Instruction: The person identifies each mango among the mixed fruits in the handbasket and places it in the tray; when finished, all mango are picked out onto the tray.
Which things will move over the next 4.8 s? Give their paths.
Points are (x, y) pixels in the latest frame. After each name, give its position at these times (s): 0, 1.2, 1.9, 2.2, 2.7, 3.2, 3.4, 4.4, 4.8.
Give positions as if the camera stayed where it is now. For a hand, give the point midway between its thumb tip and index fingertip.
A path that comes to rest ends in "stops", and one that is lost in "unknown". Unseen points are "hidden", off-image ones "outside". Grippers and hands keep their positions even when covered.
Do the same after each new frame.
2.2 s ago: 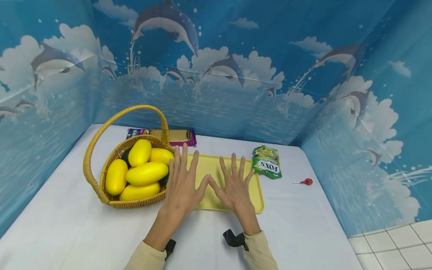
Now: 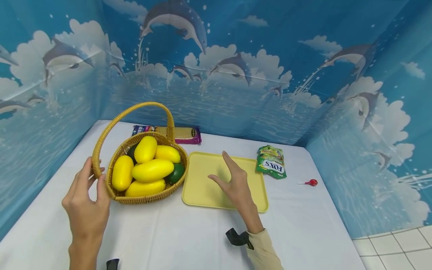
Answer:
yellow mango: (153, 170) (153, 170) (153, 170) (157, 172) (160, 171) (173, 165) (183, 160) (212, 156) (211, 157)
right hand: (222, 164) (179, 162) (167, 165) (165, 168) (166, 169) (177, 163) (186, 159) (217, 155) (217, 156)

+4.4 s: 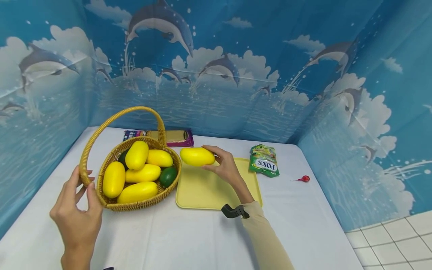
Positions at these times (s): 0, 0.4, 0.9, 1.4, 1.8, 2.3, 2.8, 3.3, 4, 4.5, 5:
right hand: (209, 156) (209, 157) (208, 159) (207, 158) (207, 158) (210, 152) (205, 140) (174, 148) (143, 148) (141, 150) (138, 151)

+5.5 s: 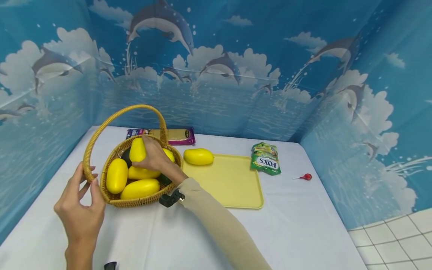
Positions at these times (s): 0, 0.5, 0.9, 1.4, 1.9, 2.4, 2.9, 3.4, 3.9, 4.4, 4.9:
yellow mango: (138, 150) (137, 150) (138, 149) (139, 147) (152, 150) (172, 149) (195, 150) (201, 162) (199, 169) stops
right hand: (144, 148) (145, 149) (147, 148) (147, 149) (161, 152) (182, 152) (209, 153) (216, 164) (213, 170) stops

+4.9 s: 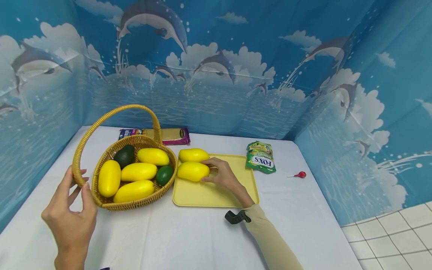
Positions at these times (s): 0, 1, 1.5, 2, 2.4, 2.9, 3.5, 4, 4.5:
right hand: (207, 172) (215, 158) (191, 151) (149, 158) (134, 161) (125, 162) (118, 165) (118, 167) (119, 171)

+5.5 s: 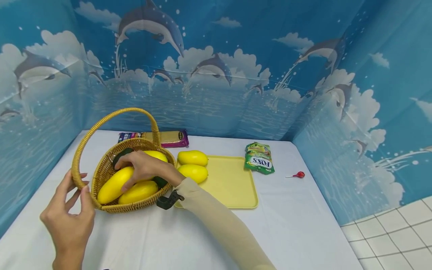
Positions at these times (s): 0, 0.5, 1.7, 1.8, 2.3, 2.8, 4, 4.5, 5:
yellow mango: (116, 185) (121, 184) (164, 191) (170, 192) (188, 192) (194, 193) (192, 193) (191, 195) (187, 198)
right hand: (125, 179) (131, 181) (174, 191) (178, 192) (197, 193) (203, 194) (201, 194) (204, 196) (211, 186)

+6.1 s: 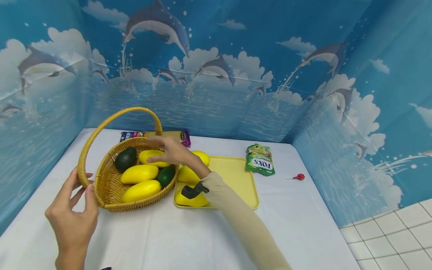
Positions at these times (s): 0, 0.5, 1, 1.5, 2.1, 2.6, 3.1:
right hand: (153, 150) (149, 151) (151, 156) (149, 158) (150, 158) (151, 154) (154, 154)

